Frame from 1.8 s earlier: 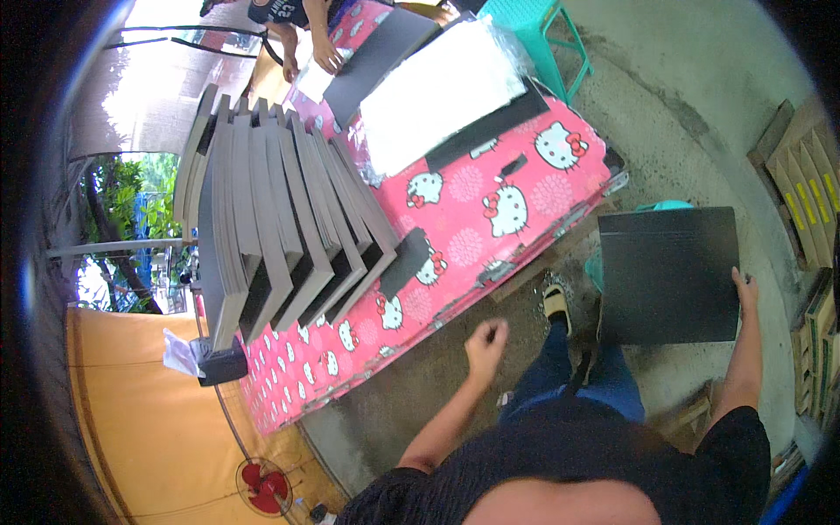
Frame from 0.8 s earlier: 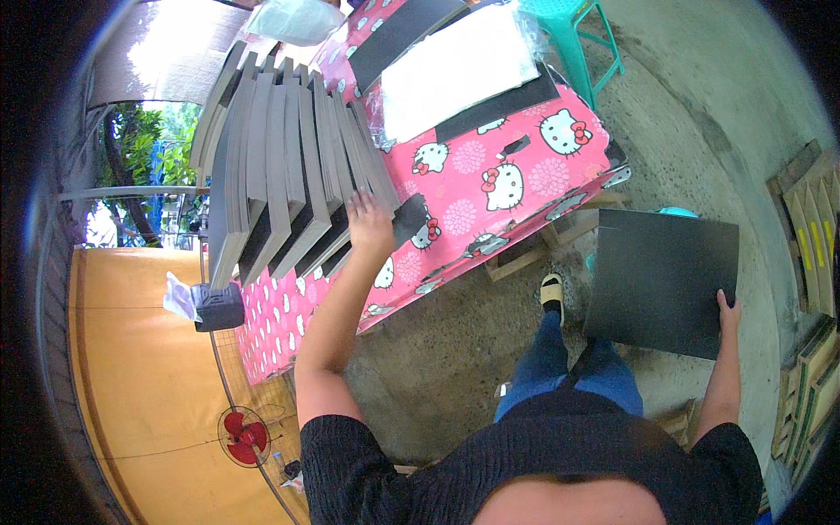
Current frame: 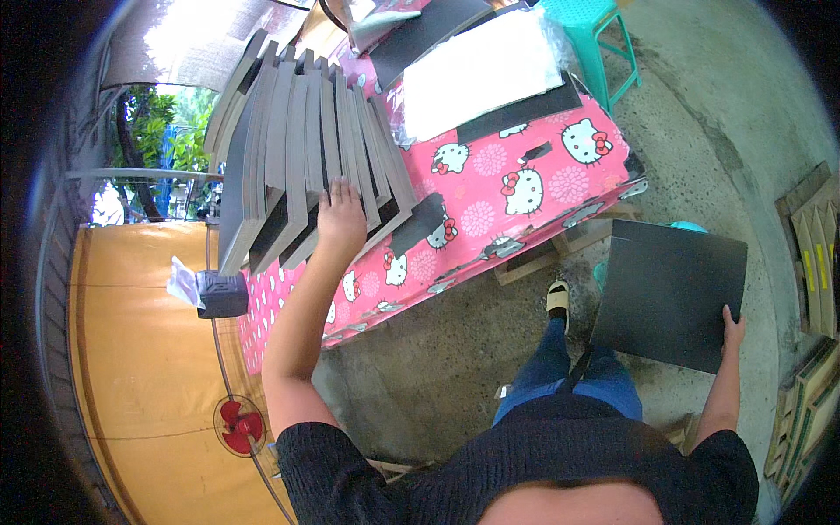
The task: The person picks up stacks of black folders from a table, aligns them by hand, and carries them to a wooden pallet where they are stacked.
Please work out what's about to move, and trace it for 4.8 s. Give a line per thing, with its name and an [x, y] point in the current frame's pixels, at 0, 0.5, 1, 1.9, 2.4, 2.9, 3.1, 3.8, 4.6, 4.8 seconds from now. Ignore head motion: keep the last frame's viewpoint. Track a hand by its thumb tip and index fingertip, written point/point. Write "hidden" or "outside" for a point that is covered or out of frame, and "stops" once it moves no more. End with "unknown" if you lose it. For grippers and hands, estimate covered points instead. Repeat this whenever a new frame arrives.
stack of black folders: [671, 295] [672, 295] [665, 294] [704, 295] [678, 299] [681, 305] [695, 301] [684, 304] stops
left hand: [355, 214]/[350, 184] [328, 209]/[300, 172] [431, 195]/[408, 168] [653, 264]/[646, 201] [631, 266]/[634, 218] [670, 306]/[697, 275] [674, 308]/[702, 277] [660, 308]/[688, 292] [660, 307]/[680, 302] [657, 306]/[679, 305]
right hand: [724, 305]/[736, 310] [726, 306]/[738, 310] [729, 293]/[727, 299] [746, 358]/[770, 335] [708, 372]/[734, 355] [701, 384]/[729, 357] [778, 356]/[783, 344] [703, 310]/[704, 304] [695, 317]/[697, 308] [695, 316]/[697, 308]

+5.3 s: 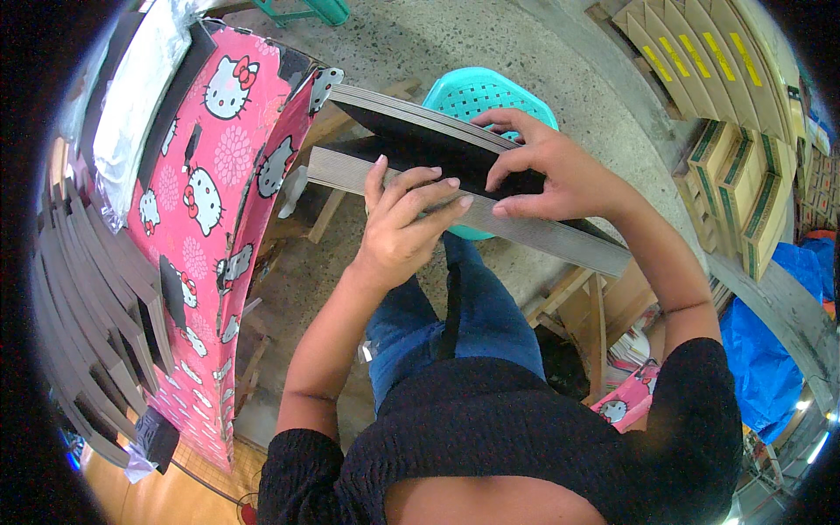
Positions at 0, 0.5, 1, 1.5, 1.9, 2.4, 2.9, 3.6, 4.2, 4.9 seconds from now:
stack of black folders: [472, 177] [474, 174] [469, 171] [466, 172] [463, 164] [460, 167] [459, 159] [672, 138] [777, 323] hidden
thin stack of black folders: hidden hidden hidden hidden hidden hidden [457, 219] [471, 175] [505, 148] [257, 483]
left hand: [440, 217]/[464, 203] [443, 218]/[463, 205] [442, 221]/[460, 207] [442, 221]/[460, 210] [439, 227]/[454, 213] [442, 226]/[453, 217] [444, 224]/[452, 215] [409, 180]/[390, 164] [465, 128]/[432, 121] unknown
right hand: [505, 211]/[500, 187] [505, 208]/[501, 189] [501, 215]/[499, 199] [500, 218]/[497, 199] [501, 222]/[497, 202] [498, 230]/[495, 211] [500, 217]/[498, 195] [688, 176]/[713, 131] [771, 411]/[777, 381] unknown

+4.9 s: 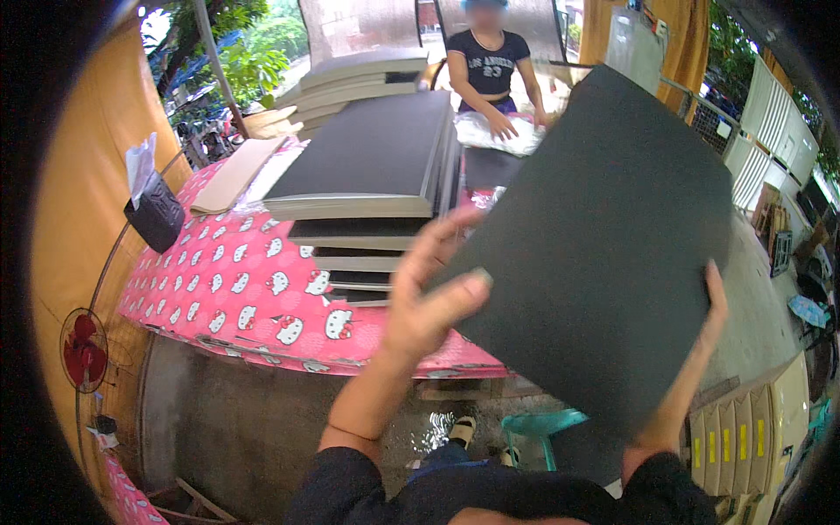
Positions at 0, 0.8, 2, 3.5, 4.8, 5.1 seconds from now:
stack of black folders: [597, 249] [364, 127] hidden hidden hidden hidden
thin stack of black folders: [585, 450] [585, 450] [649, 475] hidden hidden hidden
left hand: [482, 288]/[471, 214] [282, 139]/[289, 139] [629, 431]/[620, 418] [661, 330]/[652, 320] [769, 307]/[766, 308] [786, 335]/[783, 335]
right hand: [710, 266]/[692, 255] [414, 90]/[417, 102] outside [738, 381]/[736, 391] [797, 332]/[795, 337] [787, 384]/[784, 389]

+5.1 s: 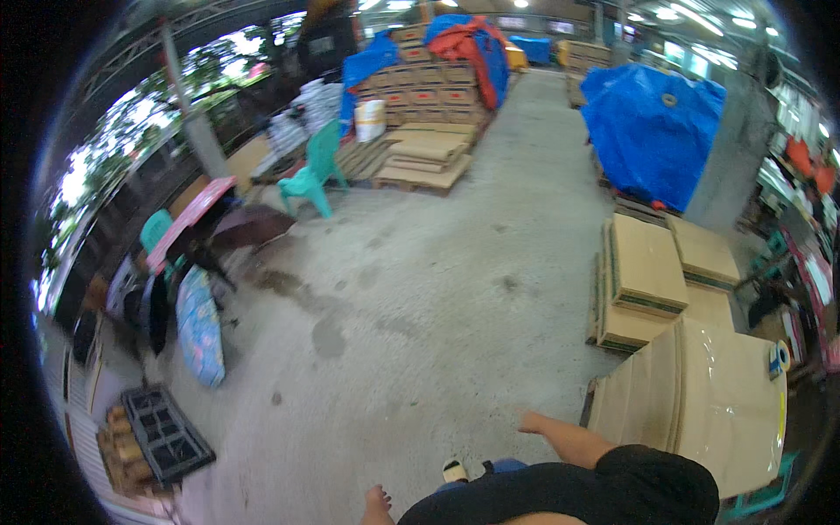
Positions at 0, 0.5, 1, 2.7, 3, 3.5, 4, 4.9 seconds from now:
left hand: [370, 493]/[368, 495] [382, 330]/[381, 336] [385, 243]/[385, 248] [479, 130]/[478, 134] [481, 124]/[480, 127] [490, 110]/[488, 112] [492, 104]/[490, 107] [474, 92]/[475, 95]
right hand: [498, 431]/[499, 424] [532, 371]/[537, 370] [449, 221]/[456, 225] [526, 139]/[528, 142] [518, 110]/[520, 112] [538, 130]/[540, 132] [520, 95]/[522, 96] [502, 90]/[504, 91]

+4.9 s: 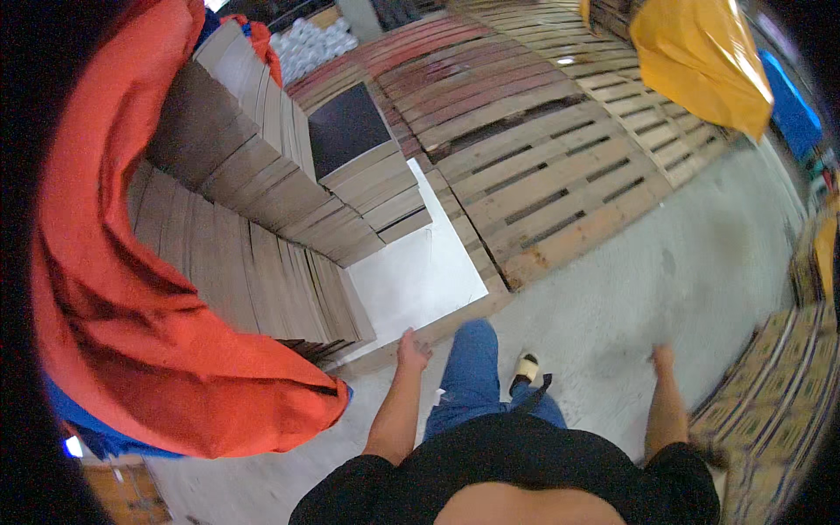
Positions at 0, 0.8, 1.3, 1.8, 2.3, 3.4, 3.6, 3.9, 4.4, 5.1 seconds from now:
stack of black folders: [349, 131] [365, 118] [372, 115] [360, 88] [359, 80] [332, 62] [331, 62] [328, 63] stops
left hand: [425, 318]/[432, 325] [376, 161]/[388, 175] [382, 164]/[397, 180] [370, 137]/[378, 157] [359, 91]/[328, 112] [357, 77]/[343, 77] [356, 77]/[343, 77] [356, 78]/[342, 77] [359, 78]/[345, 75] [362, 77]/[349, 74]
right hand: [666, 349]/[667, 353] [378, 87]/[382, 82] [402, 87]/[413, 88] [385, 69]/[384, 74] [382, 95]/[376, 97] [344, 67]/[342, 76] [343, 68]/[342, 76] [339, 68]/[338, 75] [347, 64]/[341, 74] [347, 64]/[341, 70]

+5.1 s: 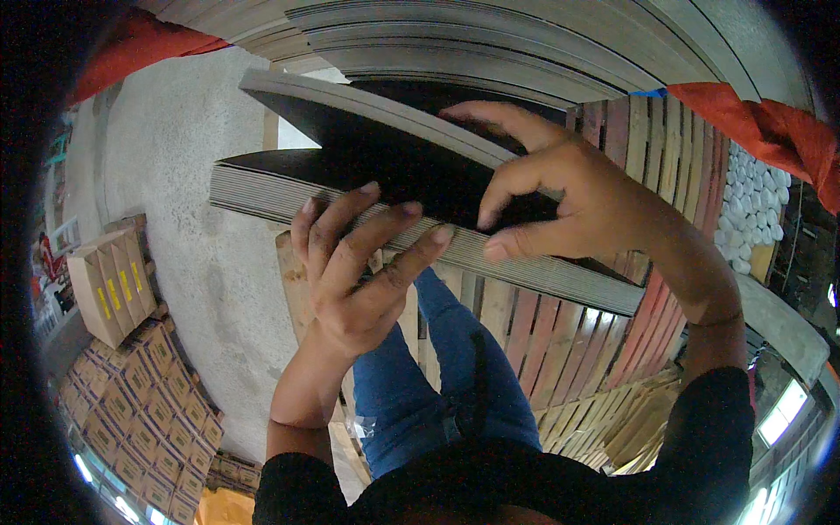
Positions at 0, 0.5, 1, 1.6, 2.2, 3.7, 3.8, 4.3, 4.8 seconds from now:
stack of black folders: [430, 194] [431, 187] [432, 179] [420, 161] [413, 155] [801, 274] [818, 319] [304, 256] [103, 320]
thin stack of black folders: hidden hidden hidden hidden [421, 246] [466, 194] [462, 187] hidden hidden
left hand: [407, 255]/[437, 233] [411, 253]/[433, 242] [407, 257]/[433, 237] [409, 258]/[419, 253] [402, 262]/[427, 250] [467, 144]/[455, 114] [483, 130]/[457, 82] [360, 252]/[351, 214] [137, 327]/[144, 307]
right hand: [502, 247]/[497, 214] [501, 246]/[497, 215] [497, 234]/[492, 203] [495, 260]/[490, 222] [485, 249]/[478, 223] unknown

